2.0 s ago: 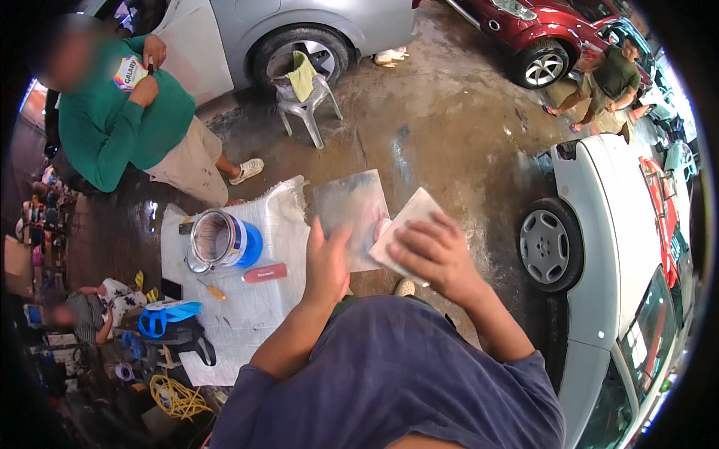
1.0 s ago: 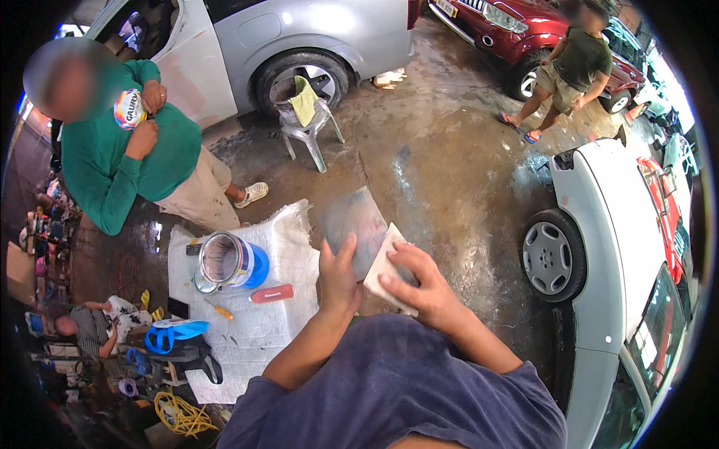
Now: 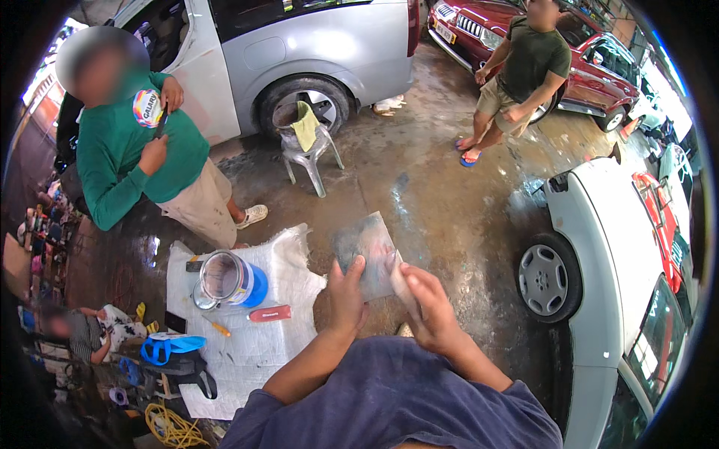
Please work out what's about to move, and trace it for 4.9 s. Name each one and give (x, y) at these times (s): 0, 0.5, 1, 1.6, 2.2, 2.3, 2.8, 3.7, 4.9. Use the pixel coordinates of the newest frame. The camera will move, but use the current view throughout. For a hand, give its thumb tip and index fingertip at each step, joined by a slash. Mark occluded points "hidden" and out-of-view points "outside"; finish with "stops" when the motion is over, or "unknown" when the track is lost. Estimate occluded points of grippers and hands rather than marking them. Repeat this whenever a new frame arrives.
dark-stained metal filler spreader: (366, 255) (373, 273) (326, 247) (300, 270) (309, 270) (315, 250) (322, 158) (230, 120) (148, 148)
pale metal filler spreader: (406, 287) (418, 250) (382, 291) (387, 273) (333, 229) (333, 202) (378, 145) (246, 106) (161, 128)
left hand: (361, 259)/(356, 245) (362, 274)/(359, 264) (321, 259)/(319, 248) (285, 269)/(292, 255) (301, 264)/(310, 255) (308, 244)/(317, 235) (316, 155)/(320, 152) (227, 120)/(226, 121) (145, 148)/(144, 153)
right hand: (403, 307)/(402, 282) (426, 272)/(407, 254) (385, 316)/(366, 301) (389, 291)/(384, 271) (326, 211)/(334, 205) (327, 186)/(333, 181) (375, 136)/(374, 132) (256, 114)/(238, 105) (168, 129)/(161, 133)

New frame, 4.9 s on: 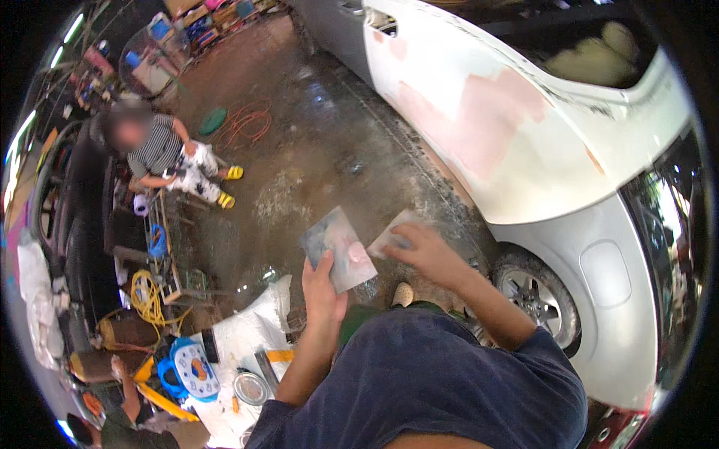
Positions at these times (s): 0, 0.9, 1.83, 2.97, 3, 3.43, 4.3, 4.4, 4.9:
dark-stained metal filler spreader: (338, 249) (301, 90) (299, 63) (347, 27) (344, 27) (335, 23) (332, 19) (331, 27) (326, 28)
pale metal filler spreader: (399, 236) (334, 120) (333, 55) (332, 41) (329, 35) (341, 38) (317, 34) (309, 28) (326, 39)
left hand: (329, 254)/(325, 240) (295, 91)/(292, 90) (293, 60)/(298, 63) (338, 26)/(344, 30) (338, 25)/(344, 28) (331, 20)/(340, 20) (325, 19)/(333, 19) (327, 24)/(335, 26) (323, 26)/(330, 28)
right hand: (404, 262)/(385, 252) (334, 139)/(320, 125) (336, 59)/(335, 50) (319, 49)/(324, 37) (318, 43)/(323, 31) (329, 47)/(332, 35) (305, 42)/(312, 31) (297, 38)/(300, 24) (319, 47)/(322, 36)

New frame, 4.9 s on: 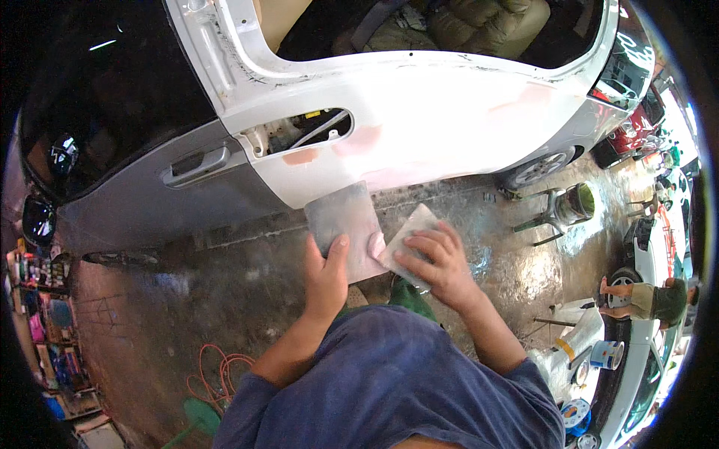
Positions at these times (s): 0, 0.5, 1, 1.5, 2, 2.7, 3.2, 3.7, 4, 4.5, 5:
dark-stained metal filler spreader: (347, 232) (375, 236) (359, 236) (398, 257) (415, 231) (408, 219) (389, 234) (361, 252) (361, 250) (361, 248) (352, 253)
pale metal filler spreader: (415, 247) (401, 267) (396, 276) (457, 239) (428, 198) (421, 201) (404, 222) (371, 239) (368, 237) (364, 239) (361, 240)
left hand: (344, 236)/(339, 223) (369, 244)/(363, 245) (360, 237)/(355, 223) (390, 248)/(389, 238) (412, 226)/(409, 220) (406, 213)/(402, 210) (389, 229)/(387, 228) (360, 247)/(359, 247) (359, 246)/(359, 247) (353, 249)/(356, 250) (352, 250)/(352, 248)
right hand: (420, 267)/(405, 253) (404, 293)/(387, 280) (400, 302)/(380, 287) (482, 238)/(468, 228) (456, 226)/(423, 218) (347, 297)/(340, 293) (421, 216)/(424, 221) (443, 165)/(455, 165) (439, 163)/(450, 165) (380, 175)/(398, 177) (337, 189)/(357, 188)

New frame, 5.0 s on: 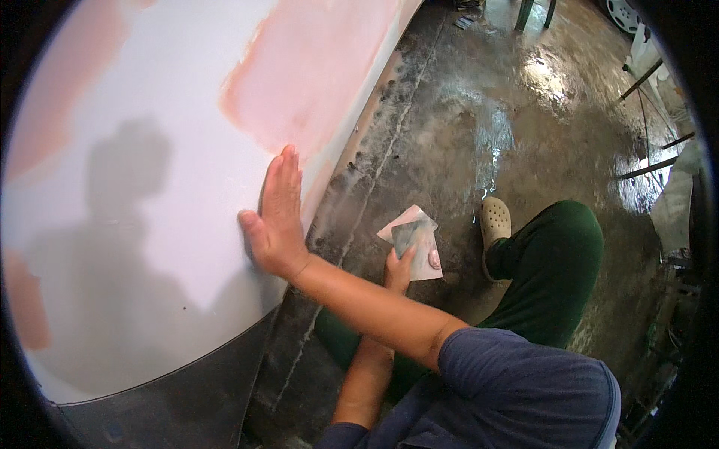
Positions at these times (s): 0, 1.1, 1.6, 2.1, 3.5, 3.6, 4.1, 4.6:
dark-stained metal filler spreader: (417, 249) (411, 223) (390, 230) (249, 215) (408, 251) (406, 253) (399, 251) (404, 241)
pale metal filler spreader: (406, 220) (398, 168) (444, 140) (396, 203) (317, 147) (311, 152) (302, 147) (302, 115)
left hand: (412, 247)/(408, 243) (400, 224)/(401, 209) (367, 233)/(368, 210) (249, 252)/(228, 220) (400, 243)/(394, 241) (398, 244)/(393, 240) (390, 244)/(386, 245) (398, 241)/(388, 239)
right hand: (246, 211)/(280, 156) (494, 122)/(475, 118) (478, 132)/(455, 119) (400, 255)/(362, 233) (332, 201)/(303, 161) (325, 205)/(293, 178) (319, 202)/(282, 176) (309, 169)/(282, 130)

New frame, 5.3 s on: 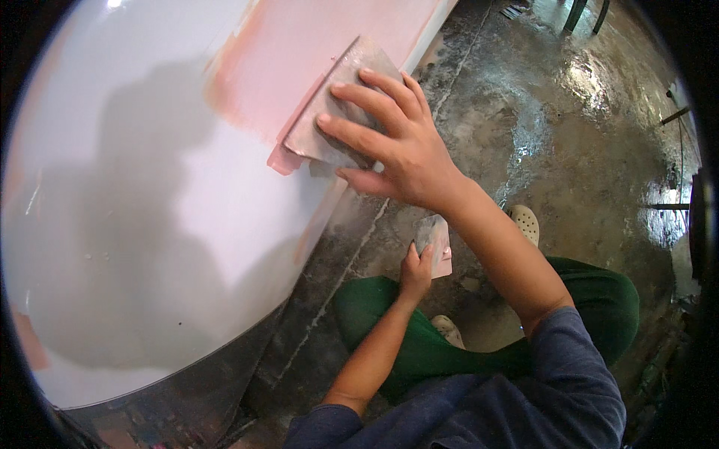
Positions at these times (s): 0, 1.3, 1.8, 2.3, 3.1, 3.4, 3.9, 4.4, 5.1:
dark-stained metal filler spreader: (434, 246) (269, 205) (353, 266) (431, 256) (437, 268) (432, 257) (435, 255) (435, 252) (435, 248)
pale metal filler spreader: (348, 107) (415, 167) (368, 135) (321, 125) (312, 133) (348, 143) (324, 121) (361, 141) (364, 127)
left hand: (431, 245)/(418, 242) (286, 241)/(224, 203) (346, 281)/(321, 268) (422, 253)/(417, 248) (426, 254)/(422, 246) stops
right hand: (354, 178)/(323, 135) (421, 262)/(385, 205) (383, 213)/(345, 169) (326, 192)/(287, 172) (318, 208)/(276, 184) (354, 204)/(319, 184) (339, 194)/(295, 152) (373, 198)/(337, 167) (369, 176)/(345, 137)

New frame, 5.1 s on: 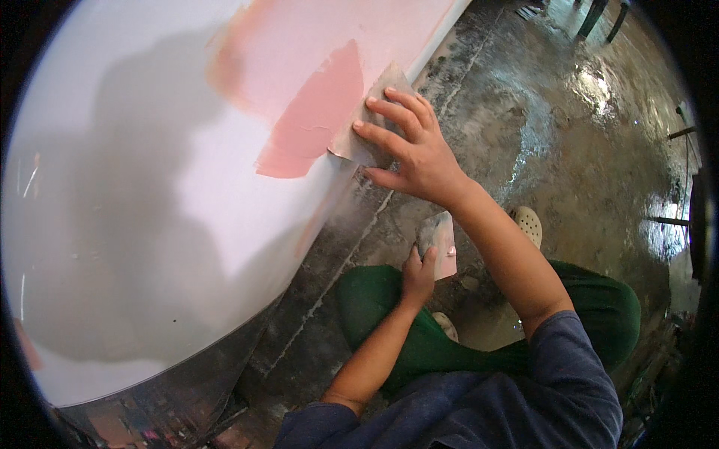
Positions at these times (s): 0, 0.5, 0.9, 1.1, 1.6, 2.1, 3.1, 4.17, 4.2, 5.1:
dark-stained metal filler spreader: (437, 245) (440, 246) (441, 246) (441, 244) (442, 238) (438, 220) (432, 227) (448, 255) stops
pale metal filler spreader: (374, 119) (359, 86) (387, 118) (382, 79) (315, 213) (473, 288) (449, 145) (333, 132) (339, 134) (325, 127)
left hand: (431, 247)/(425, 243) (434, 247)/(429, 244) (434, 246)/(427, 241) (435, 246)/(430, 241) (439, 242)/(411, 235) (405, 221)/(406, 191) (421, 228)/(418, 221) (441, 240)/(436, 231) stops
right hand: (376, 170)/(354, 128) (361, 146)/(338, 95) (382, 153)/(387, 102) (399, 101)/(395, 73) (320, 257)/(318, 205) (473, 366)/(463, 293) (439, 208)/(435, 142) (341, 195)/(303, 176) (344, 195)/(308, 178) (337, 192)/(295, 159)

